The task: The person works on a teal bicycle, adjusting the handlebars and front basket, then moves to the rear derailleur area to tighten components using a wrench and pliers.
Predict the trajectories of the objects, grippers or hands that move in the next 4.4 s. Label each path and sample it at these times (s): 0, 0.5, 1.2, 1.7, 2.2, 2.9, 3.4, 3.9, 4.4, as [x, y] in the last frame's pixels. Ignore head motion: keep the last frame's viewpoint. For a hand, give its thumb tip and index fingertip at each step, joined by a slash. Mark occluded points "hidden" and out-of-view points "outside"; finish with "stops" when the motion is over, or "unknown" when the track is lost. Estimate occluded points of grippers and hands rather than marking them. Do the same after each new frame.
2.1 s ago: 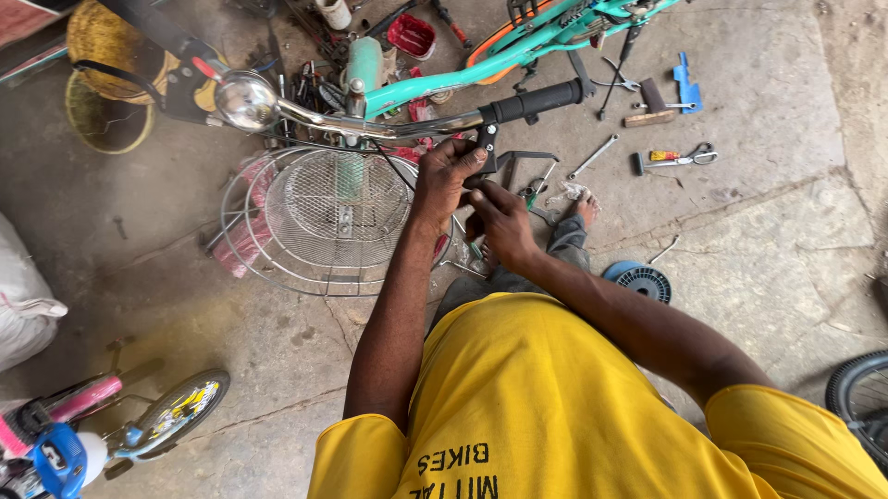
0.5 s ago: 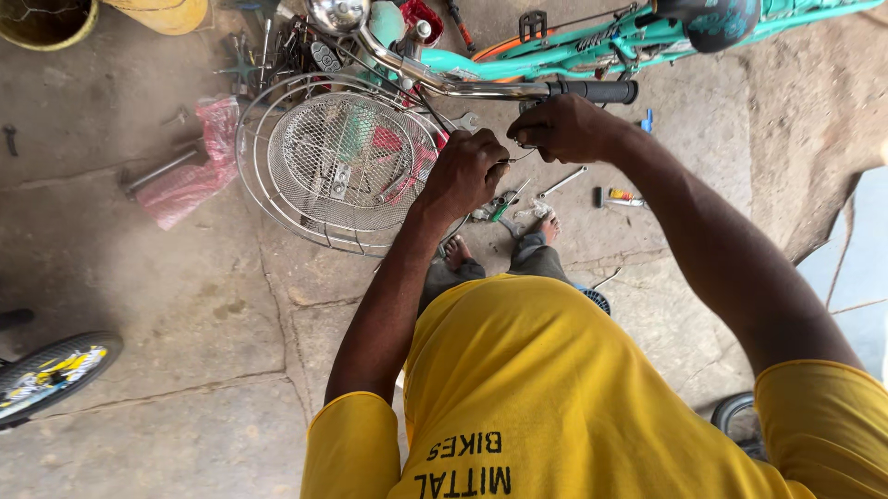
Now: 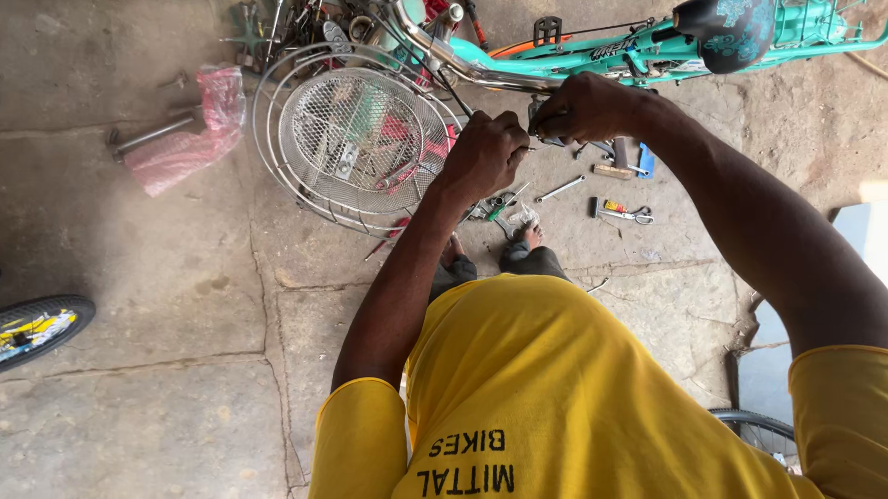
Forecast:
teal bicycle: [520, 67] [533, 65] [538, 55] [564, 56] [542, 54] [541, 56] [537, 57] stops
left hand: [526, 156]/[525, 151] [531, 145]/[530, 139] [537, 132]/[524, 136] [524, 138]/[523, 133] [515, 134]/[521, 129] [529, 143]/[524, 135] stops
right hand: [540, 129]/[534, 131] [552, 117]/[540, 115] [583, 92]/[576, 89] [538, 135]/[538, 125] [553, 143]/[550, 128] [556, 145]/[553, 133] [543, 137]/[534, 131] stops

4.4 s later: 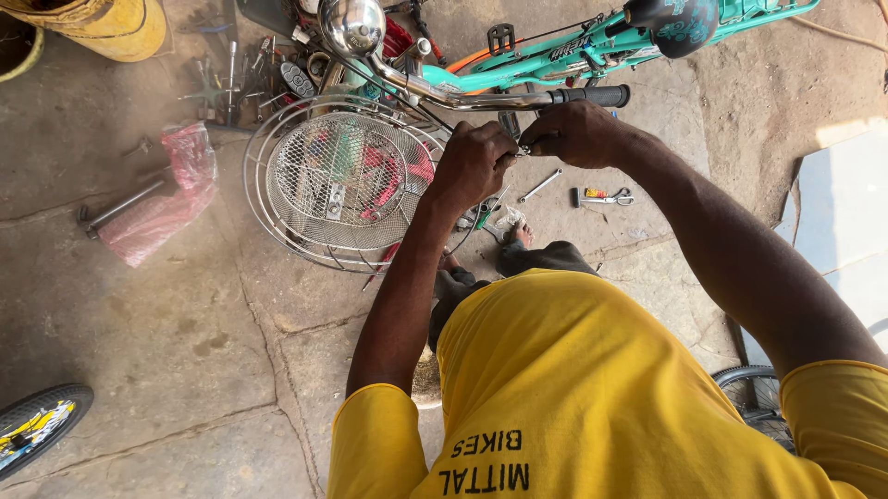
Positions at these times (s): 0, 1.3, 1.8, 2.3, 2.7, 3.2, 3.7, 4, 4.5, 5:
teal bicycle: [506, 78] [503, 71] [503, 70] [500, 70] [502, 70] [503, 67] [503, 71] [502, 66] [443, 83] [443, 83]
small metal wrench: hidden hidden hidden hidden hidden hidden hidden hidden [632, 105] [778, 138]
left hand: [513, 161]/[514, 153] [515, 160]/[517, 149] [516, 161]/[515, 153] [517, 162]/[515, 154] [518, 162]/[517, 151] [520, 160]/[517, 150] [515, 154]/[513, 147] [511, 154]/[510, 141] [580, 178]/[579, 154] [717, 152]/[720, 139]
right hand: [531, 150]/[523, 143] [531, 149]/[525, 146] [532, 147]/[526, 141] [536, 148]/[527, 144] [535, 152]/[531, 145] [535, 153]/[532, 143] [530, 137]/[520, 135] [525, 133]/[517, 132] [641, 127]/[633, 120] [734, 135]/[722, 133]

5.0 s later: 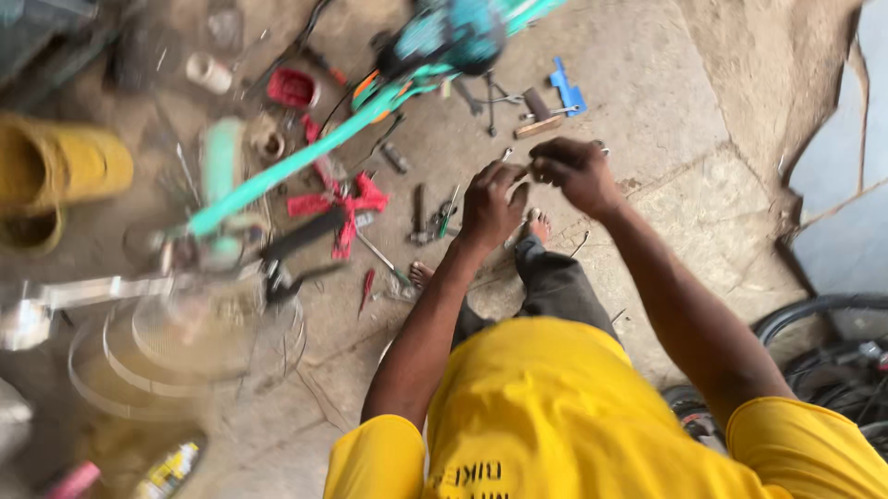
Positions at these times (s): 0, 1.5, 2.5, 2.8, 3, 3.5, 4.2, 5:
metal pliers: hidden [499, 98] [410, 326] [369, 335] [356, 331] [351, 341] [312, 350] [308, 344]
black brake cable: hidden hidden hidden [199, 329] [188, 322] [165, 307] [173, 301] [180, 294]
left hand: [525, 191]/[523, 176] [519, 104]/[516, 94] [378, 319]/[371, 322] [261, 349]/[235, 345] [262, 329]/[240, 309] [269, 303]/[260, 295] [273, 308]/[269, 302] [279, 305]/[274, 296]
right hand: [542, 163]/[536, 159] [522, 214]/[521, 214] [433, 346]/[421, 337] [394, 360]/[387, 350] [376, 362]/[371, 340] [354, 371]/[359, 338] [308, 381]/[321, 362] [311, 365]/[322, 362]

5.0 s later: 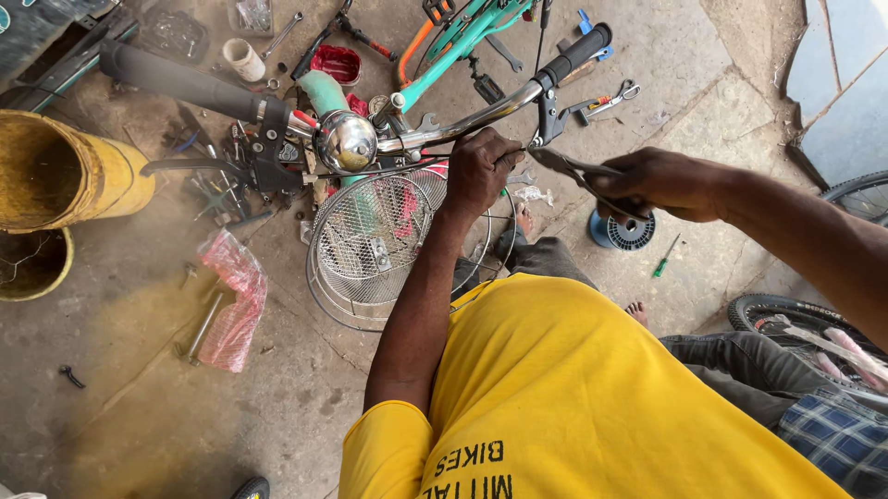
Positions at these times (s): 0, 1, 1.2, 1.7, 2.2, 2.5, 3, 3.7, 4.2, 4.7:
teal bicycle: [437, 72] [457, 60] [460, 59] [463, 54] [467, 57] [465, 60] [463, 63] [460, 61] [445, 72] [439, 78]
metal pliers: [580, 173] [546, 89] [543, 92] [550, 99] [550, 92] [545, 88] [546, 91] [540, 25] [523, 54] [591, 120]
right hand: [599, 184]/[588, 197] [586, 37]/[530, 69] [582, 46]/[535, 61] [585, 69]/[563, 52] [583, 59]/[544, 46] [590, 36]/[526, 47] [584, 45]/[539, 52] [548, 58]/[543, 33] [539, 71]/[548, 52] [598, 108]/[590, 90]

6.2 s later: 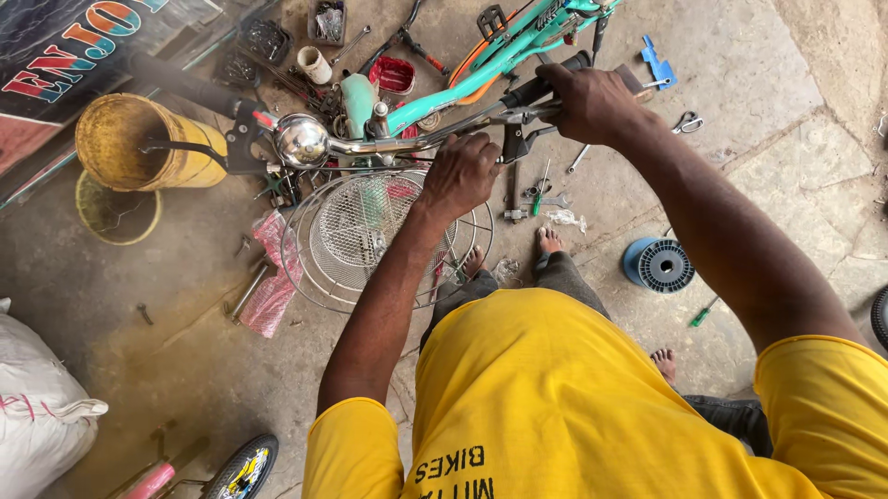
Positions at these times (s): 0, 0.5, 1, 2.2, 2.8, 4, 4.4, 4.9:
teal bicycle: [458, 91] [453, 92] [450, 95] [450, 95] [450, 95] [450, 95] outside outside
metal pliers: [544, 109] [536, 99] [489, 188] [569, 224] [724, 177] outside outside outside
black brake cable: [409, 158] [391, 161] [419, 156] hidden hidden hidden hidden hidden
left hand: [502, 168]/[494, 157] [489, 158]/[483, 158] [374, 210]/[374, 203] [455, 216]/[454, 221] [660, 156]/[668, 162] outside outside outside
right hand: [550, 110]/[543, 78] [547, 117]/[548, 66] [486, 215]/[474, 198] [555, 239]/[556, 239] [705, 189]/[702, 194] outside outside outside

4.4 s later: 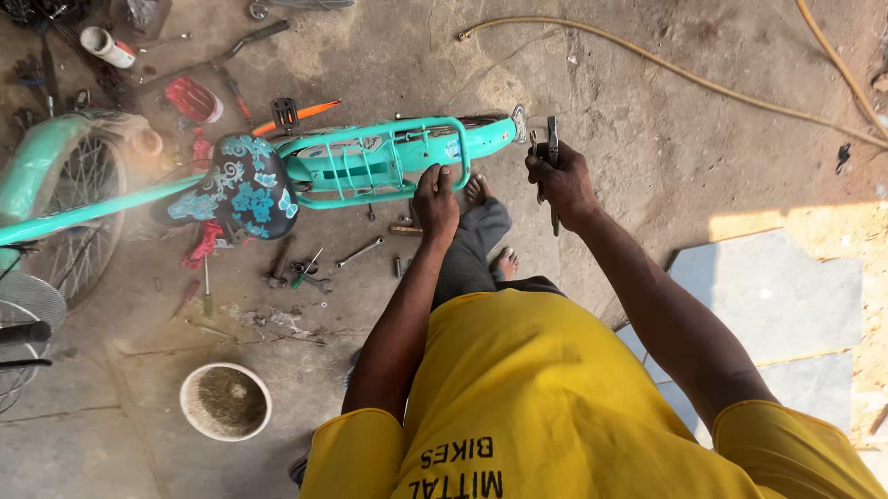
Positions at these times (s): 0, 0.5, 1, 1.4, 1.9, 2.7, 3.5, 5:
teal bicycle: [180, 194] [248, 185] [313, 196] [305, 238] [293, 228] [266, 211] [266, 211] [212, 210]
metal pliers: [552, 159] [474, 106] [440, 95] [409, 158] [331, 138] [282, 91] [265, 87] hidden
small metal wrench: [534, 150] [481, 135] [430, 121] [410, 183] [333, 160] hidden hidden hidden
left hand: [444, 170]/[441, 167] [465, 132]/[480, 147] [459, 163]/[460, 166] [468, 232]/[485, 256] [475, 204]/[483, 223] [347, 167]/[349, 167] [325, 171]/[335, 179] [298, 175]/[303, 196]
right hand: [529, 158]/[531, 159] [460, 126]/[468, 125] [442, 121]/[445, 119] [417, 178]/[415, 174] [341, 158]/[339, 157] [286, 98]/[288, 100] [270, 105]/[274, 113] unknown

